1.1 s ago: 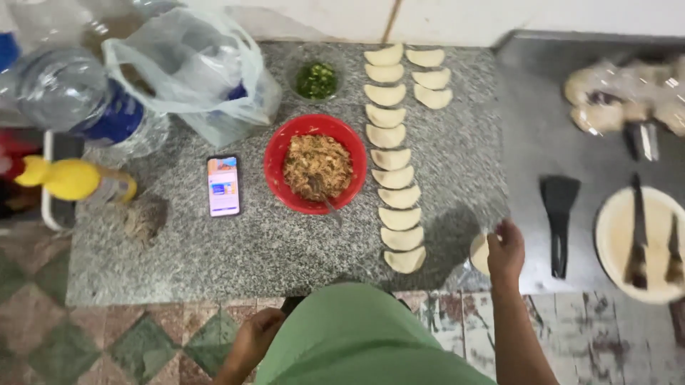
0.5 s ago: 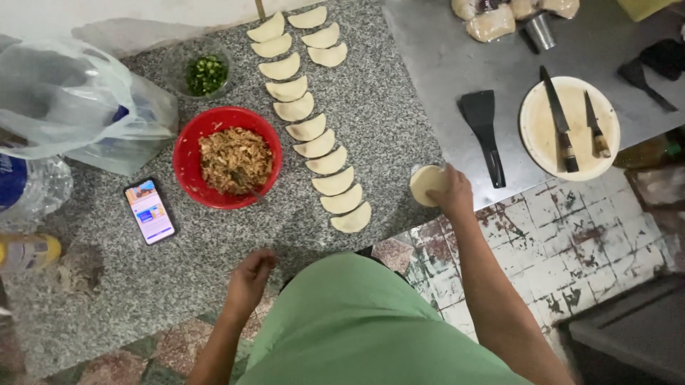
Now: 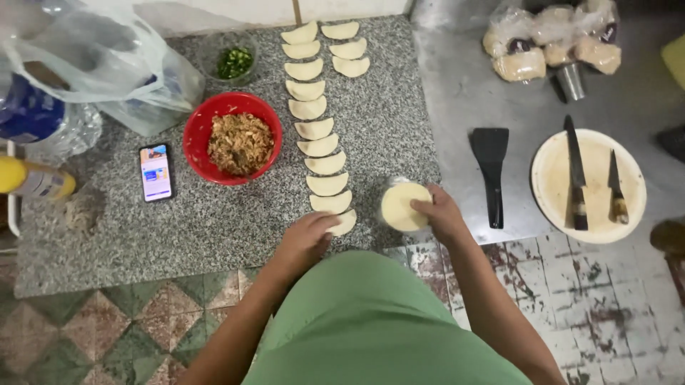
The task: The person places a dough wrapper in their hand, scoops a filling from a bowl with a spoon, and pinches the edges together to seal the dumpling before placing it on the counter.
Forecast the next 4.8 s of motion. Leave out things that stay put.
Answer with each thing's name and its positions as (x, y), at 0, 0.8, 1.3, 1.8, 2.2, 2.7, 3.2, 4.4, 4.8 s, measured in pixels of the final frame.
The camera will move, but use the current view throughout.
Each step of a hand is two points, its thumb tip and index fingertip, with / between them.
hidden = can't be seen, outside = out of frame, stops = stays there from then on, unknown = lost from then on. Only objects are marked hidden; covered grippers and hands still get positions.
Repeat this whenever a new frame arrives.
stack of round dough wrappers: (406, 206) (424, 193) (405, 187) (396, 196) (400, 199) (402, 206) (417, 209) stops
single round dough wrapper: hidden hidden hidden hidden hidden (389, 208) (361, 207) (291, 177) (361, 188)
clear plastic separator film: hidden hidden hidden hidden hidden hidden hidden (264, 183) (80, 62)
left hand: (332, 235)/(340, 220) (402, 211)/(415, 201) (407, 215)/(404, 210) (404, 209)/(403, 208) (403, 211)/(401, 213) (386, 205)/(376, 190) (365, 200)/(363, 191) (258, 196)/(258, 190) (94, 72)/(95, 69)
right hand: (409, 202)/(420, 194) (472, 182)/(422, 181) (454, 185)/(412, 183) (408, 210)/(400, 194) (408, 209)/(402, 197) (410, 213)/(409, 203) (428, 213)/(445, 196) (317, 169)/(308, 171) (373, 191)/(376, 175)

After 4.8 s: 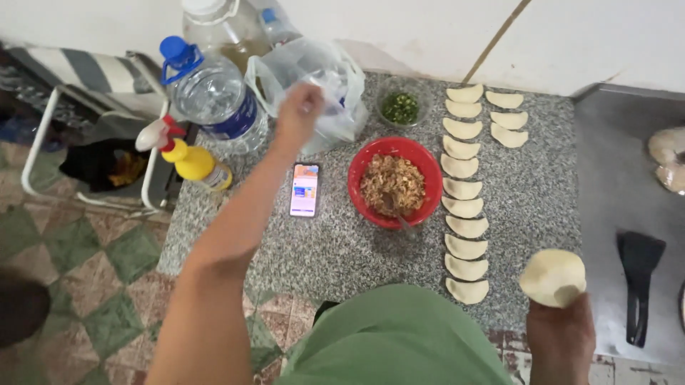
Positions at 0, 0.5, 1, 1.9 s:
single round dough wrapper: (553, 278) (508, 272) (373, 207) (337, 216)
metal spoon: (396, 212) (396, 212) (395, 199) (392, 174)
left hand: (321, 100)/(322, 96) (322, 89)/(333, 74) (365, 186)/(386, 186) (315, 199)/(338, 196)
right hand: (579, 291)/(572, 269) (496, 288)/(519, 263) (388, 214)/(396, 178) (402, 197)/(397, 187)

